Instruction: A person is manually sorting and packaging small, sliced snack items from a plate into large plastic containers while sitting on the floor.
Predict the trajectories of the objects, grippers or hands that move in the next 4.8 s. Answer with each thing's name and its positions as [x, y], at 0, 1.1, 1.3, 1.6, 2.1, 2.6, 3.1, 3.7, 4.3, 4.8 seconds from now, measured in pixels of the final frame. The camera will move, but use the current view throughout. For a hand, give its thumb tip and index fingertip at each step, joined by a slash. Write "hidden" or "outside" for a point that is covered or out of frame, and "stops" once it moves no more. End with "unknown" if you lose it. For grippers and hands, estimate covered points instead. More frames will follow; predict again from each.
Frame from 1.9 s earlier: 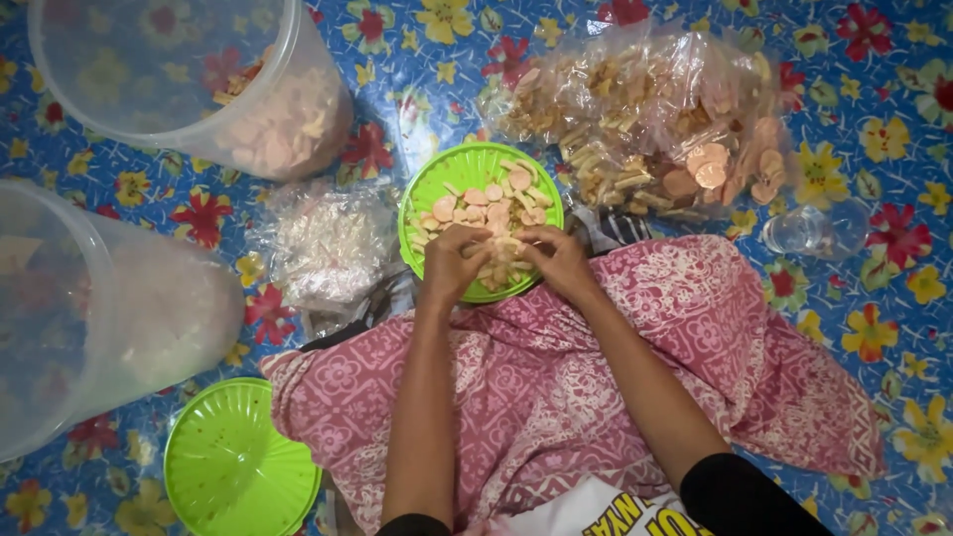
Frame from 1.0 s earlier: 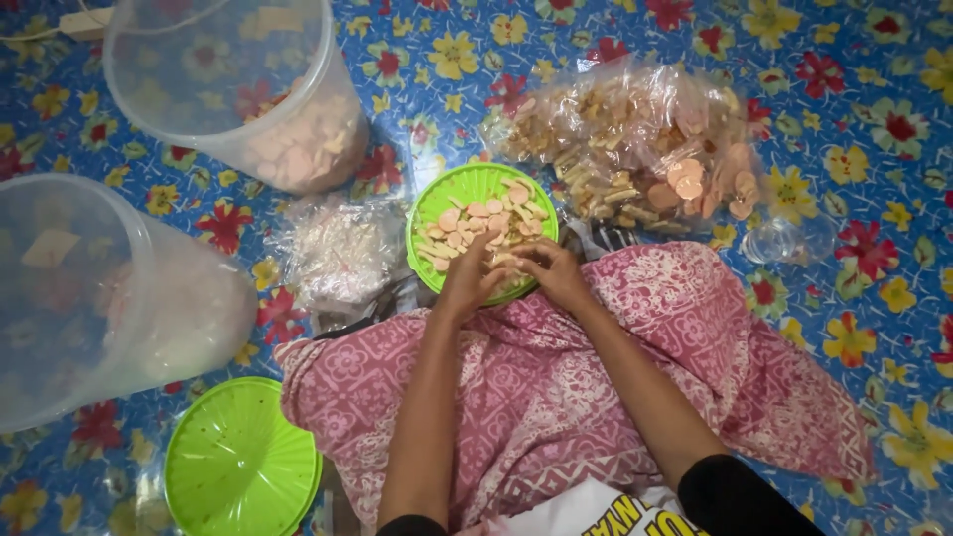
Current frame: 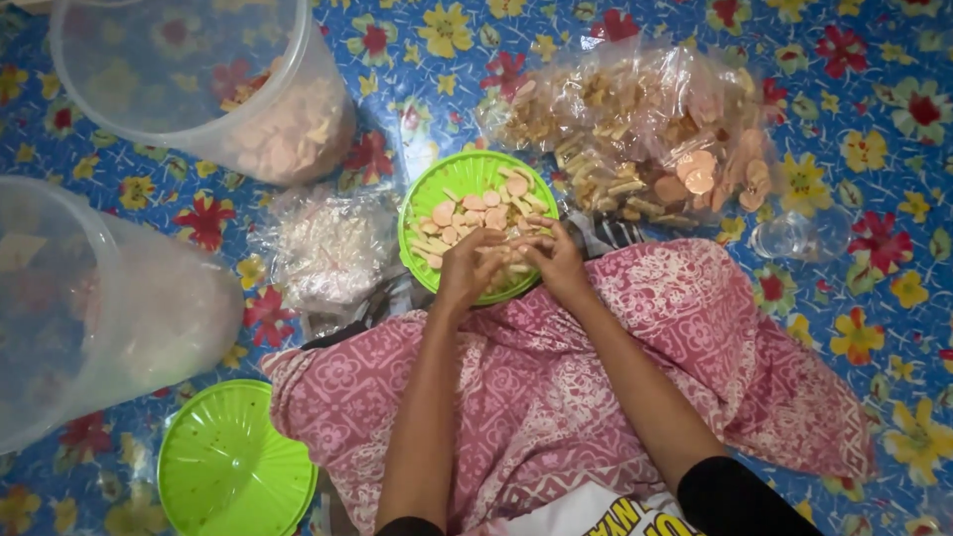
left hand: [510, 264]/[508, 241] [490, 250]/[485, 224] [489, 253]/[486, 228] [490, 260]/[487, 233] [501, 269]/[499, 240] [497, 252]/[494, 227] [500, 244]/[502, 215] [489, 237]/[492, 207] [489, 257]/[491, 219] [501, 255]/[496, 237]
right hand: [519, 252]/[525, 218] [537, 241]/[533, 228] [533, 251]/[531, 240] [530, 259]/[529, 249] [526, 260]/[522, 251] [523, 260]/[518, 249] [525, 257]/[520, 248] [524, 260]/[520, 251] [515, 266]/[520, 252] [514, 263]/[515, 256]

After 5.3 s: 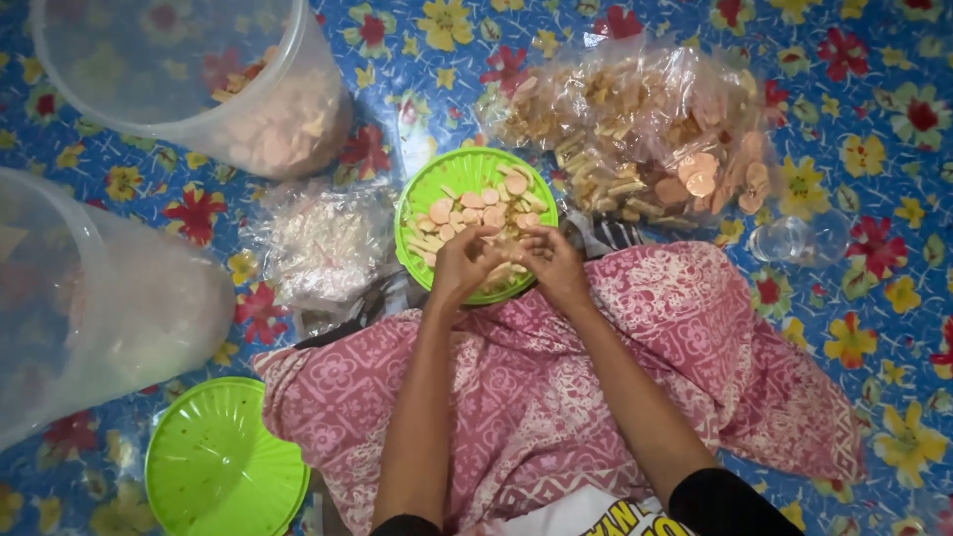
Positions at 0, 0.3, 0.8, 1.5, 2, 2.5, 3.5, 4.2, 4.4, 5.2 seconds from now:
small clear plastic snack bag: [503, 261] [498, 260] [499, 262] [488, 259] [587, 212] [727, 168] hidden hidden hidden hidden
small clear plastic snack bag: hidden hidden hidden hidden hidden hidden hidden [312, 203] [375, 218] [476, 245]
left hand: [503, 258]/[499, 234] [503, 246]/[498, 239] [496, 240]/[492, 248] [459, 235]/[466, 225] [447, 237]/[450, 223] [437, 222]/[437, 209] [376, 223]/[371, 221] [292, 212]/[293, 208] [344, 208]/[349, 201] [426, 223]/[429, 220]
right hand: [513, 256]/[527, 227] [509, 256]/[510, 246] [511, 255]/[514, 249] [511, 267]/[515, 260] [618, 234]/[621, 226] [744, 184]/[767, 174] [518, 250]/[517, 240] [515, 256]/[513, 246] [514, 256]/[513, 241] [521, 243]/[520, 243]

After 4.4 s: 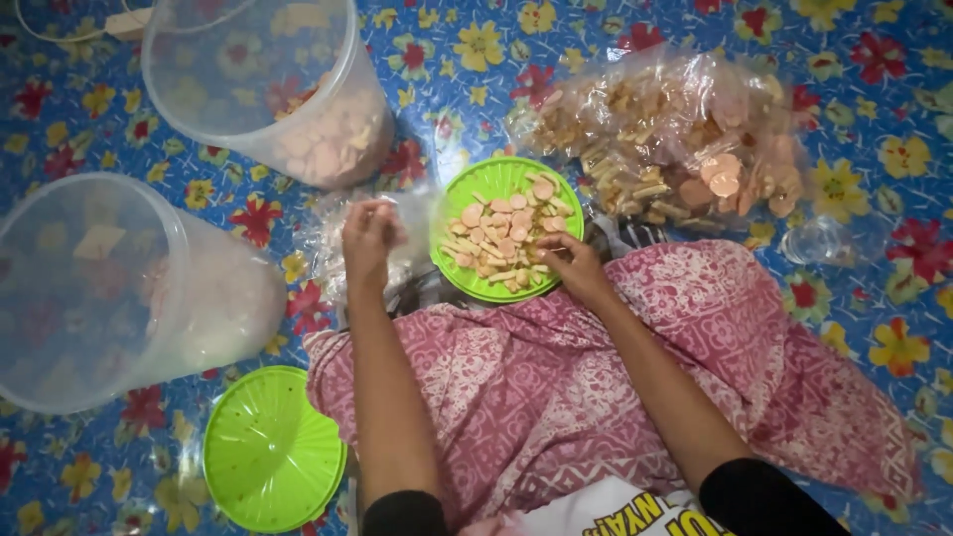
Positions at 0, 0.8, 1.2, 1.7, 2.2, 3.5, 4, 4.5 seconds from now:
small clear plastic snack bag: [410, 217] [503, 246] [532, 236] [526, 229] [526, 239] [533, 250] [533, 252] [530, 258]
left hand: [383, 209]/[387, 203] [455, 223]/[459, 221] [403, 239]/[383, 224] [523, 251]/[497, 202] [463, 247]/[432, 205] [546, 260]/[535, 248] [524, 252]/[521, 249] [532, 262]/[523, 263]
right hand: [539, 256]/[538, 242] [547, 245]/[547, 245] [557, 233]/[555, 233] [565, 228]/[562, 229] [564, 235]/[564, 239] [533, 260]/[541, 254] [541, 256]/[547, 252] [545, 263]/[540, 262]

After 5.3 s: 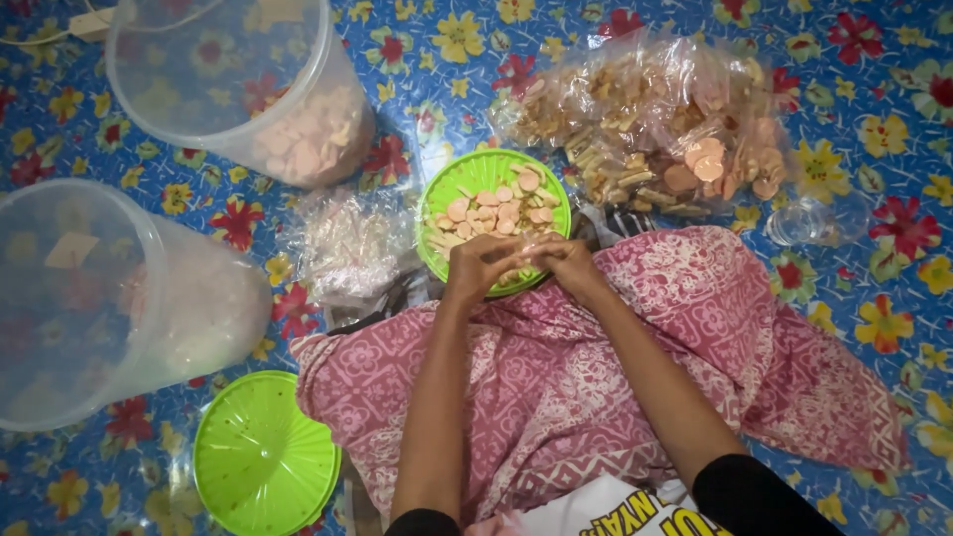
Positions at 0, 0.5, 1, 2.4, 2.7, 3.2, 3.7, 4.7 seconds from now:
small clear plastic snack bag: [515, 256] [483, 221] [497, 220] [512, 254] [514, 252] [515, 245] [478, 223] [507, 244]
left hand: [513, 255]/[509, 244] [478, 218]/[466, 208] [494, 219]/[483, 209] [511, 259]/[507, 236] [515, 257]/[507, 232] [515, 249]/[508, 225] [473, 215]/[458, 198] [500, 244]/[493, 221]
right hand: [545, 246]/[537, 238] [558, 231]/[547, 220] [519, 220]/[517, 205] [526, 247]/[530, 231] [521, 249]/[525, 232] [524, 243]/[530, 214] [514, 240]/[509, 230] [524, 233]/[525, 222]

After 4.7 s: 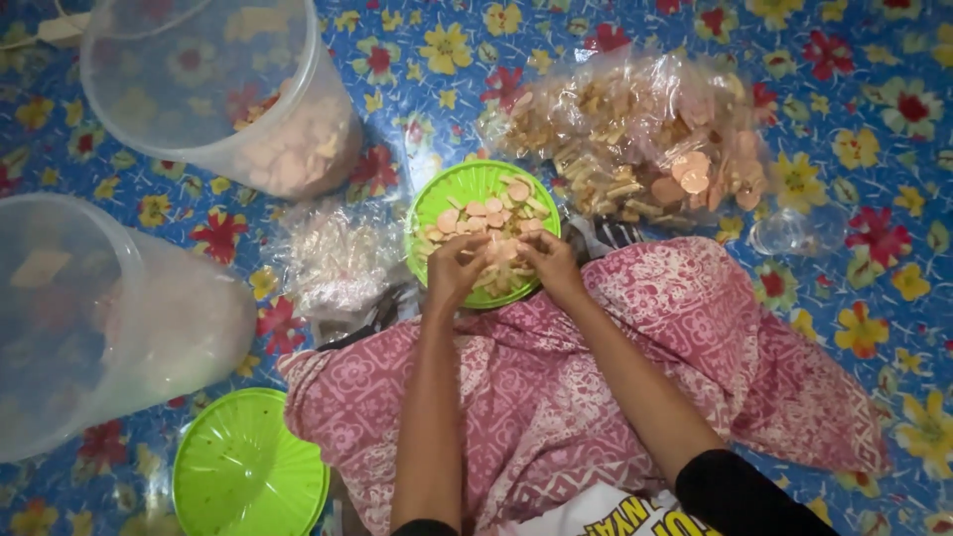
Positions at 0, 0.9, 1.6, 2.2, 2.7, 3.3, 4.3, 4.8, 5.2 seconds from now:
left hand: [495, 261]/[488, 238] [497, 274]/[498, 243] [508, 268]/[508, 239] [489, 254]/[484, 231] [499, 263]/[491, 237] [484, 267]/[484, 249] [491, 262]/[491, 241] stops
right hand: [519, 250]/[519, 239] [511, 261]/[514, 247] [505, 258]/[508, 245] [507, 265]/[504, 240] [514, 265]/[514, 237] [522, 250]/[521, 237] [505, 232]/[502, 223] [517, 254]/[518, 239] [515, 259]/[513, 248]

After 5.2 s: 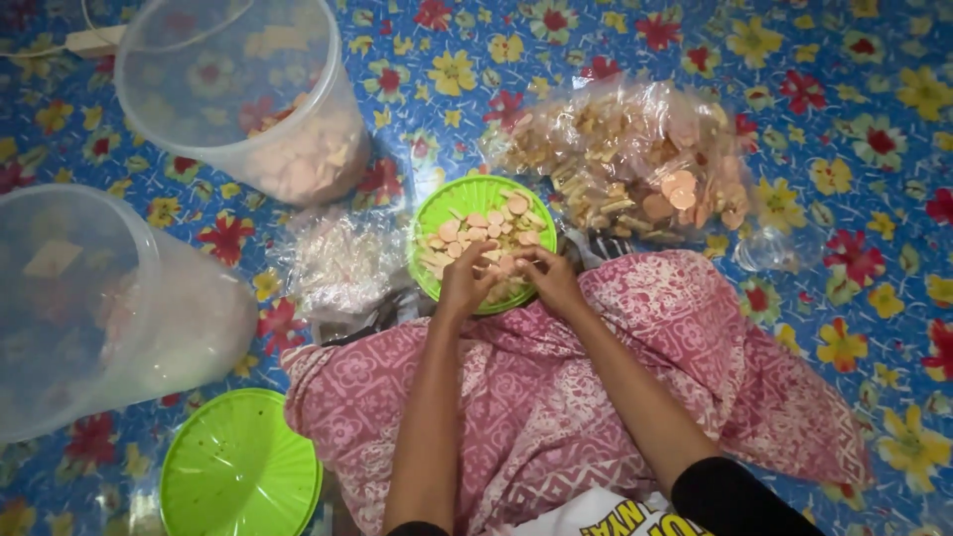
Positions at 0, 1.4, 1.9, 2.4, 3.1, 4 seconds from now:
small clear plastic snack bag: [503, 272] [503, 272] [502, 272] [500, 268] [680, 199] hidden
left hand: [500, 279]/[496, 247] [504, 256]/[501, 251] [494, 250]/[492, 251] [487, 239]/[488, 246] [456, 247]/[458, 235] [372, 240]/[368, 231]
right hand: [516, 265]/[514, 255] [507, 267]/[506, 259] [508, 264]/[506, 259] [514, 264]/[517, 260] [708, 211]/[717, 213] [544, 233]/[545, 222]

